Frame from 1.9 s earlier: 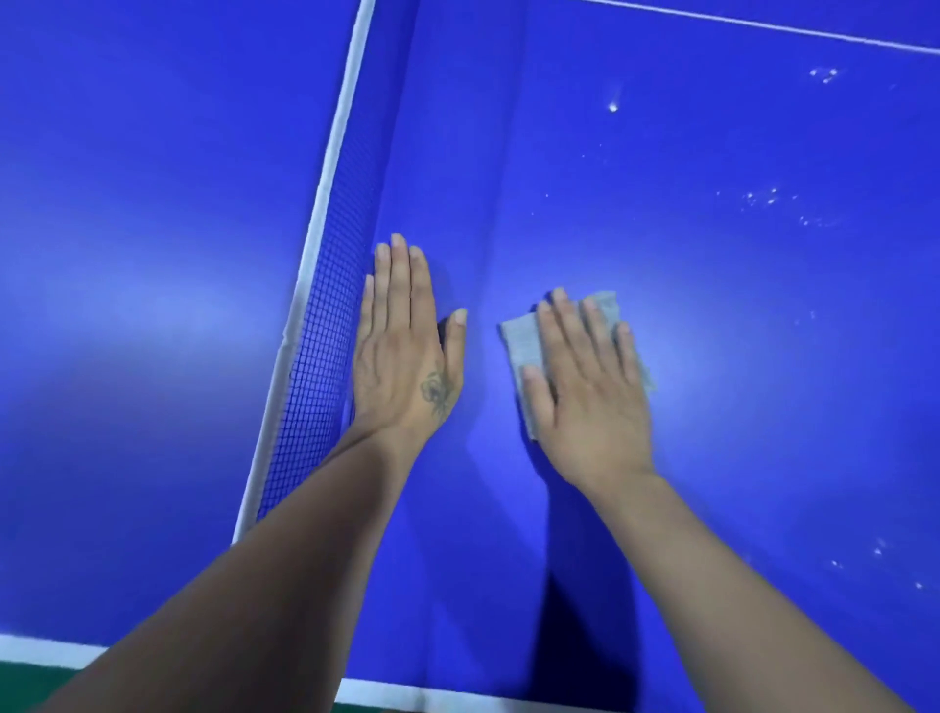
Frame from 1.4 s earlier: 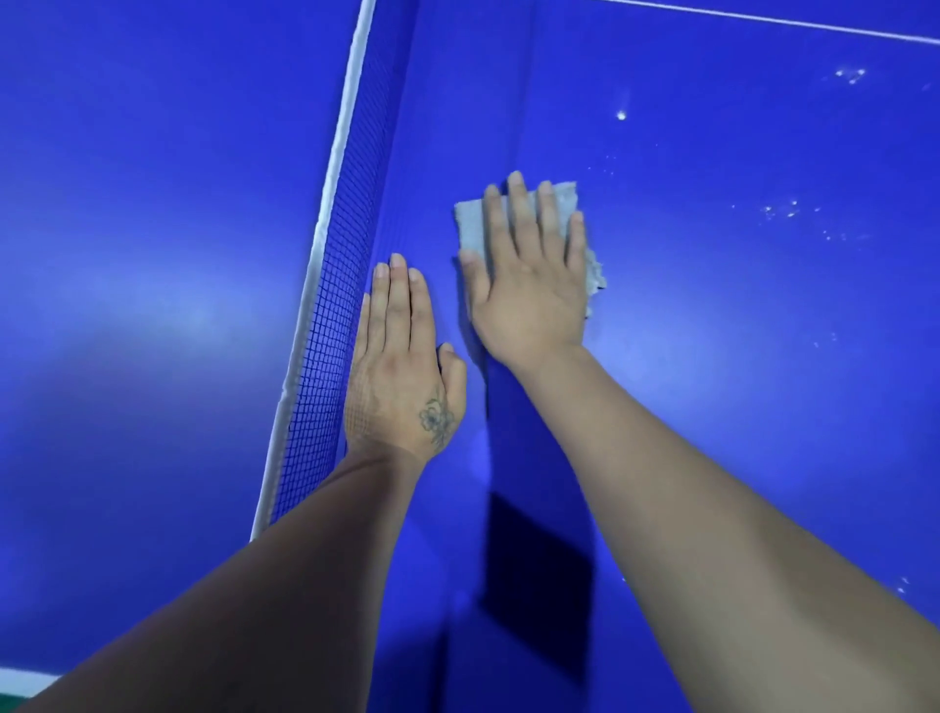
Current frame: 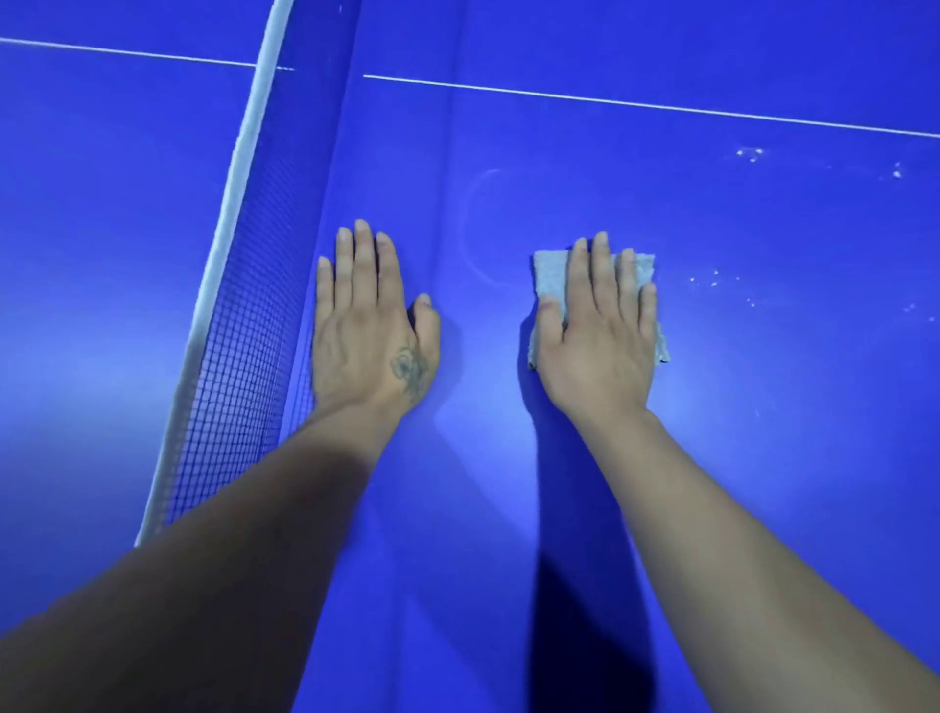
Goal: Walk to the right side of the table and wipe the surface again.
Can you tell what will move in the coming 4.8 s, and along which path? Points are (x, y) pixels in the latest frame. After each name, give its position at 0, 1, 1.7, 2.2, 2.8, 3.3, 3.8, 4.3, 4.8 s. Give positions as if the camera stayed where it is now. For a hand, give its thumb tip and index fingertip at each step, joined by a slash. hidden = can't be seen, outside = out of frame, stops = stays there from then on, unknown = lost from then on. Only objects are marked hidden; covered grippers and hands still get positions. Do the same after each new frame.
light blue cleaning cloth: (596, 309) (602, 230) (562, 255) (474, 142) (618, 248) (588, 255) (652, 167) (632, 273) (635, 187)
left hand: (414, 298)/(371, 235) (402, 304)/(369, 240) (402, 307)/(368, 242) (403, 292)/(357, 225) (417, 293)/(383, 239) (502, 273)/(468, 221) (505, 276)/(474, 222) stops
right hand: (558, 297)/(588, 244) (558, 222)/(585, 181) (513, 262)/(533, 209) (411, 132)/(441, 85) (583, 238)/(586, 195) (549, 259)/(554, 214) (615, 136)/(641, 102) (590, 273)/(607, 223) (587, 167)/(613, 124)

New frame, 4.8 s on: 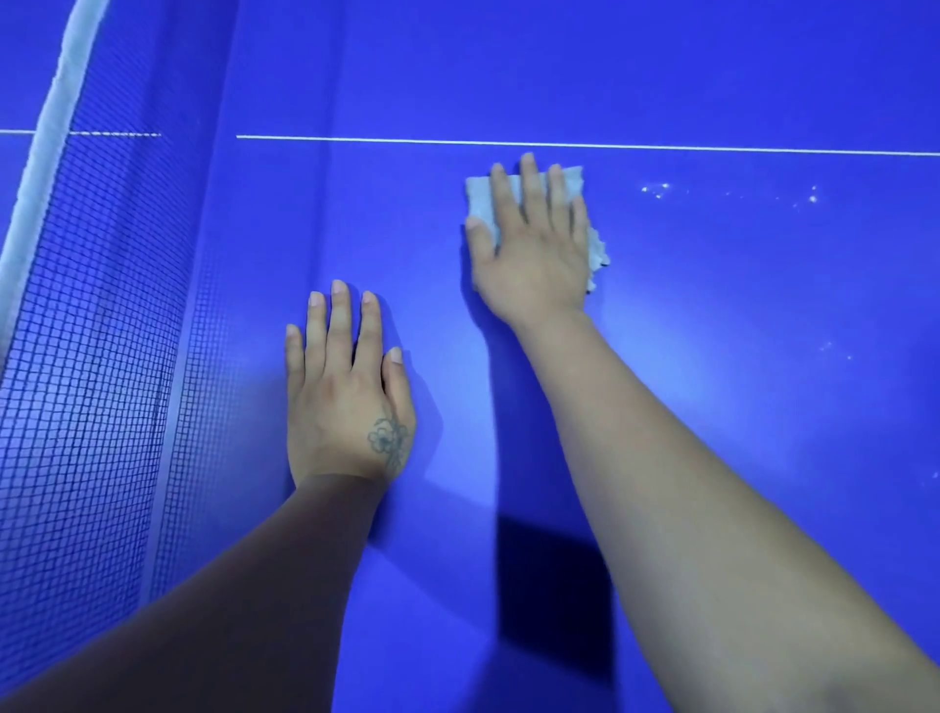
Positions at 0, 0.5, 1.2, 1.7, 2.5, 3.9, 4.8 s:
light blue cleaning cloth: (533, 235) (600, 389) (511, 446) (536, 368) (652, 301) (594, 330) (625, 396)
right hand: (477, 220)/(505, 169) (549, 386)/(569, 328) (464, 447)/(471, 386) (477, 353)/(517, 297) (651, 266)/(670, 225) (556, 301)/(589, 254) (581, 362)/(611, 312)

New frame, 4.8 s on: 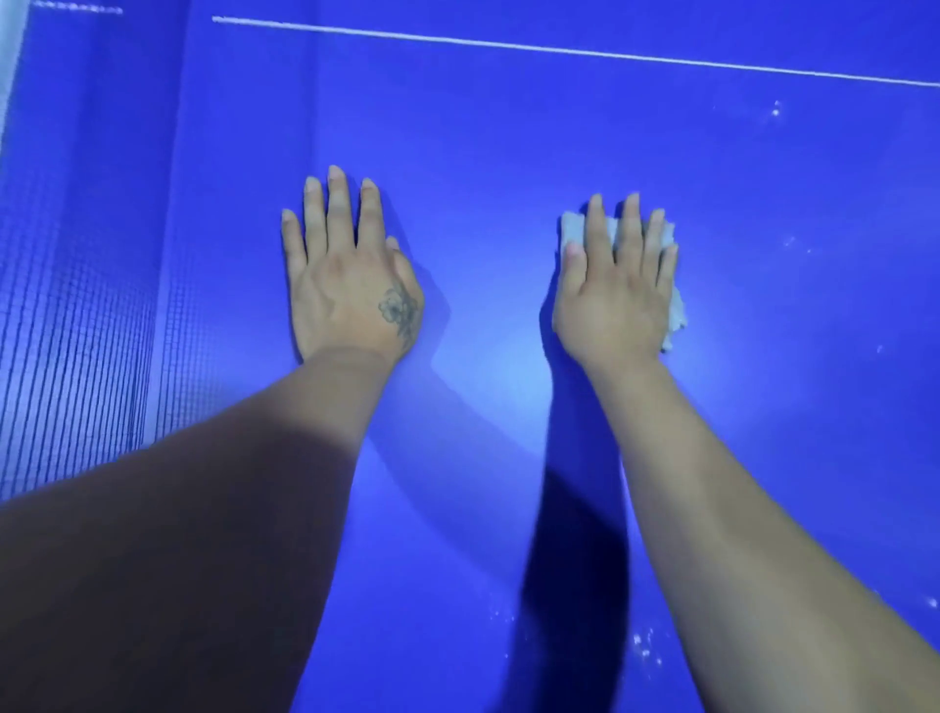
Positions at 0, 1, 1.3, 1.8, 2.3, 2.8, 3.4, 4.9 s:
light blue cleaning cloth: (620, 281) (583, 391) (448, 435) (603, 468) (482, 628) (597, 515) outside (690, 524)
left hand: (385, 240)/(357, 175) (371, 526)/(348, 452) (355, 527)/(337, 454) (351, 532)/(336, 456) (354, 532)/(339, 456) (354, 535)/(339, 460) (441, 553)/(402, 472) (536, 534)/(514, 461)
right hand: (580, 246)/(605, 202) (533, 361)/(578, 306) (384, 426)/(406, 352) (555, 442)/(593, 381) (424, 625)/(442, 542) (554, 494)/(584, 425) outside/(588, 701) (659, 496)/(678, 431)

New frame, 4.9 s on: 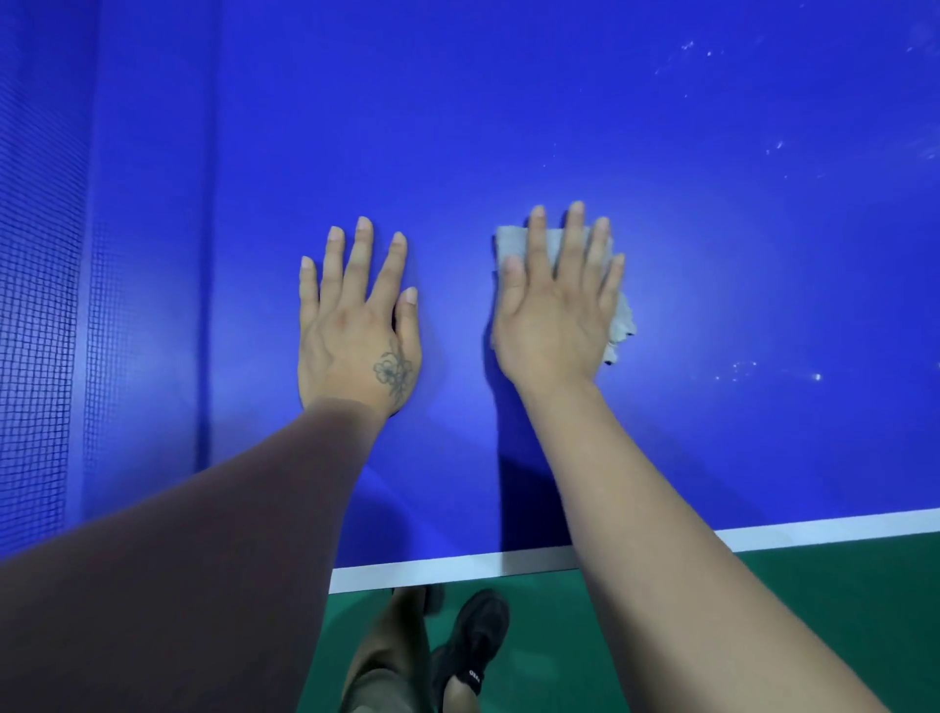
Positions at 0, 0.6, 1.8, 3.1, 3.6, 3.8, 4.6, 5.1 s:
light blue cleaning cloth: (561, 294) (610, 290) (516, 134) (542, 56) outside outside outside outside
left hand: (403, 285)/(390, 232) (399, 286)/(385, 233) (405, 42)/outside (406, 40)/outside (405, 46)/(382, 1) (407, 48)/(381, 2) (412, 41)/outside (533, 21)/outside
right hand: (520, 256)/(551, 211) (566, 258)/(600, 214) (478, 99)/(517, 68) (512, 57)/(533, 4) outside outside outside outside

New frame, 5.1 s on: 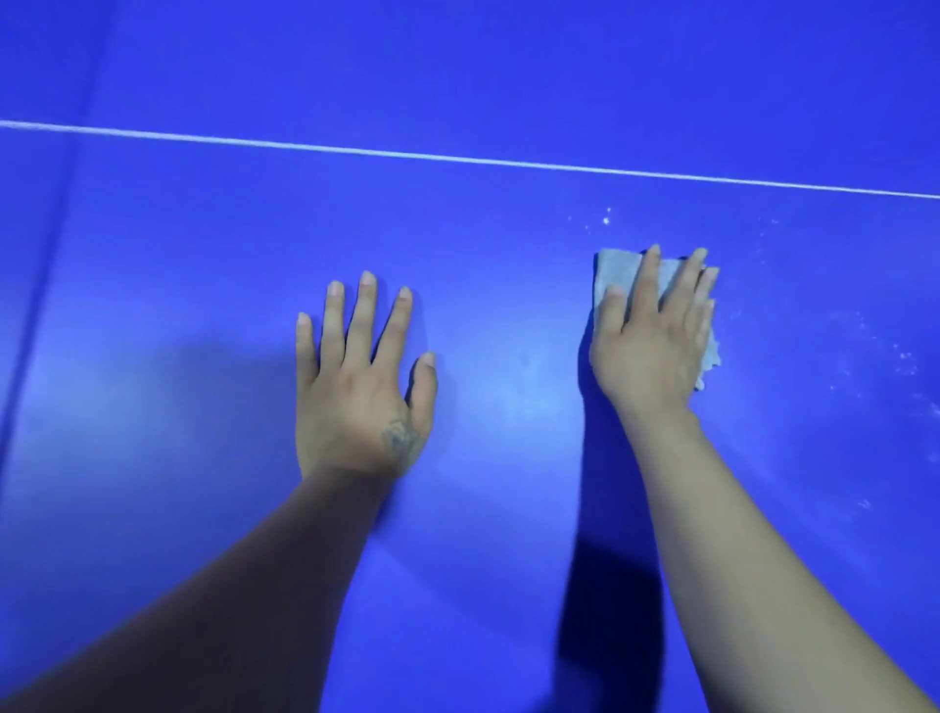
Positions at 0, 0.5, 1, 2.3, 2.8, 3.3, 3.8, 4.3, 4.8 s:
light blue cleaning cloth: (655, 316) (479, 251) (589, 250) (537, 453) (616, 374) (672, 587) (575, 487) (688, 608) (558, 571)
left hand: (417, 351)/(390, 289) (400, 352)/(360, 286) (393, 357)/(364, 291) (402, 349)/(369, 290) (412, 353)/(374, 293) (425, 481)/(400, 418) (453, 621)/(424, 545) (450, 619)/(421, 545) (445, 620)/(421, 544)
right hand: (621, 290)/(662, 254) (439, 245)/(457, 194) (551, 222)/(588, 183) (498, 444)/(526, 383) (580, 352)/(625, 305) (629, 572)/(664, 504) (536, 474)/(573, 410) (650, 583)/(689, 524) (516, 569)/(549, 498)

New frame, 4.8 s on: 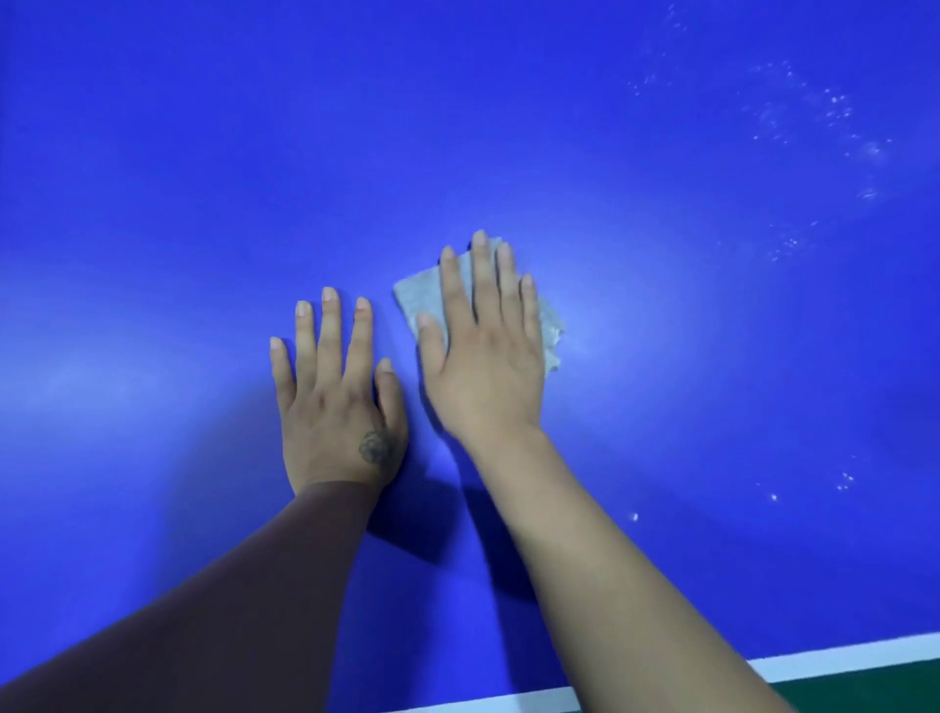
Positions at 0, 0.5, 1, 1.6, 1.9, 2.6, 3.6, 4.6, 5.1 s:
light blue cleaning cloth: (477, 316) (629, 346) (491, 464) (559, 450) (503, 597) (528, 504) (647, 574) (706, 504) (775, 411)
left hand: (377, 363)/(349, 302) (371, 362)/(348, 301) (379, 365)/(351, 307) (392, 543)/(364, 479) (386, 546)/(365, 482) (391, 540)/(363, 479) (571, 453)/(545, 402) (603, 415)/(584, 354) (598, 412)/(568, 353)
right hand: (435, 312)/(462, 251) (586, 323)/(628, 273) (444, 467)/(465, 400) (515, 437)/(554, 375) (457, 597)/(480, 525) (478, 498)/(521, 429) (604, 573)/(621, 503) (655, 501)/(683, 435) (735, 394)/(768, 337)

